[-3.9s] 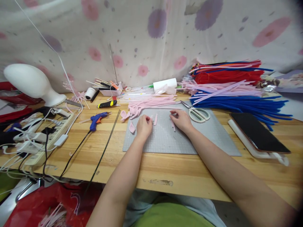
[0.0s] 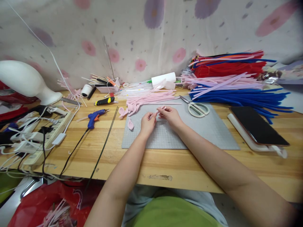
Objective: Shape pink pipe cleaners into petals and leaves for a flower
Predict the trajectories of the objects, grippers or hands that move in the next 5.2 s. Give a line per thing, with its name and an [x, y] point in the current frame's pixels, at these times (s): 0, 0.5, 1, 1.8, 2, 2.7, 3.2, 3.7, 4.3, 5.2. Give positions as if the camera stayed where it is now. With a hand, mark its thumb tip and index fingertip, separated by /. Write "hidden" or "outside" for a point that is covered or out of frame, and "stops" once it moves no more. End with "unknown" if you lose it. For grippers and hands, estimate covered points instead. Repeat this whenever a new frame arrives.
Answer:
pink pipe cleaner piece: [155, 119] [154, 119] [153, 120] [158, 118] [158, 118] [155, 115] [151, 114] [152, 113] stops
pink pipe cleaner piece: [173, 122] [173, 122] [173, 122] [173, 122] [173, 122] [173, 122] [175, 123] [167, 116] [158, 116] [156, 114]
left hand: [157, 113]/[156, 117] [156, 113]/[156, 109] [156, 114]/[156, 110] [160, 115]/[162, 118] [160, 114]/[161, 117] [157, 111]/[158, 113] [153, 110]/[152, 111] [155, 111]/[154, 112] [159, 113]/[157, 113] [155, 112]/[153, 112]
right hand: [157, 109]/[158, 110] [167, 100]/[169, 102] [169, 99]/[172, 102] [157, 109]/[159, 110] [158, 107]/[160, 108] [166, 108]/[166, 105] [170, 118]/[170, 114] [166, 109]/[168, 107] [162, 109]/[164, 105] [159, 109]/[161, 107]

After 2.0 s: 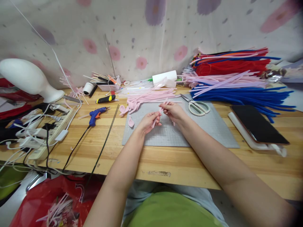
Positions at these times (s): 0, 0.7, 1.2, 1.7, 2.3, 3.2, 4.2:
pink pipe cleaner piece: [158, 116] [155, 113] [151, 112] [152, 111] [155, 111] [153, 110] [161, 106]
pink pipe cleaner piece: [174, 122] [174, 122] [174, 121] [166, 114] [157, 114] [155, 112] hidden
left hand: [160, 112]/[161, 115] [157, 109]/[158, 111] [153, 108]/[152, 109] [155, 109]/[154, 110] [159, 111]/[157, 111] [155, 110]/[153, 111] [159, 111]/[159, 112]
right hand: [159, 105]/[160, 106] [166, 106]/[166, 103] [171, 116]/[170, 112] [166, 107]/[168, 106] [162, 107]/[164, 103] [159, 107]/[161, 106] [169, 97]/[172, 96]

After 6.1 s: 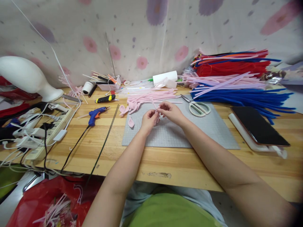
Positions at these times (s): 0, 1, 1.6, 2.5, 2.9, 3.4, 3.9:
left hand: [160, 110]/[159, 114] [160, 113]/[162, 116] [162, 112]/[164, 114] [157, 109]/[157, 112] [154, 109]/[154, 111] [154, 109]/[155, 111] [159, 109]/[162, 114]
right hand: [157, 109]/[159, 109] [163, 101]/[162, 104] [160, 106]/[159, 110] [158, 111]/[160, 115] [155, 115]/[157, 120] [155, 111]/[159, 116] [157, 109]/[158, 111]

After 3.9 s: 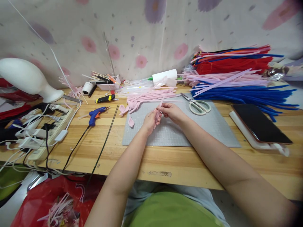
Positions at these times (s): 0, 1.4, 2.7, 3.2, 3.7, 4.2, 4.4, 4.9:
pink pipe cleaner piece: [158, 113] [160, 109] [160, 108] [161, 111] [159, 115] [159, 114] [159, 108] [156, 116]
right hand: [157, 108]/[158, 110] [160, 104]/[162, 106] [160, 102]/[162, 105] [159, 105]/[162, 107] [159, 110]/[161, 110] [159, 107]/[161, 110] [157, 107]/[161, 110] [161, 108]/[160, 106]

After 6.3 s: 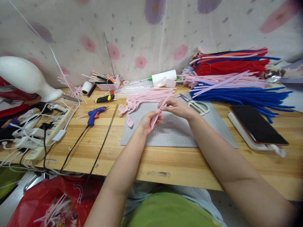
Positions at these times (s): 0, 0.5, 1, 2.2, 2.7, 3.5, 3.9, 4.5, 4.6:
pink pipe cleaner piece: [157, 114] [159, 110] [157, 109] [151, 116] [147, 115] [159, 120] [160, 115] stops
left hand: [158, 111]/[161, 112] [160, 112]/[160, 114] [159, 109]/[160, 111] [148, 108]/[148, 108] [145, 105]/[145, 108] [152, 107]/[151, 101] [156, 112]/[157, 111] [157, 112]/[158, 113] [157, 111]/[158, 113]
right hand: [162, 108]/[160, 108] [159, 109]/[161, 112] [159, 107]/[160, 110] [153, 115]/[154, 118] [152, 118]/[155, 119] [157, 115]/[159, 117] [160, 111]/[162, 113] stops

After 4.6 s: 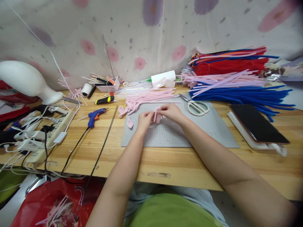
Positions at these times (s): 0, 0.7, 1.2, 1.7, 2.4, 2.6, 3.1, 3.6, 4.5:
pink pipe cleaner piece: [157, 115] [157, 115] [159, 112] [161, 111] [161, 112] [161, 112] [163, 112] [162, 112] [157, 116]
left hand: [156, 112]/[157, 114] [156, 109]/[160, 114] [162, 111]/[164, 115] [162, 114]/[164, 116] [163, 114]/[165, 116] [163, 114]/[165, 116] [166, 113]/[168, 117] [165, 113]/[167, 116] [154, 109]/[153, 108]
right hand: [158, 112]/[159, 115] [157, 109]/[157, 112] [158, 105]/[158, 109] [163, 104]/[159, 105] [162, 105]/[159, 106] [162, 105]/[160, 106] [164, 105]/[164, 108] [163, 105]/[163, 106] [154, 114]/[156, 115]

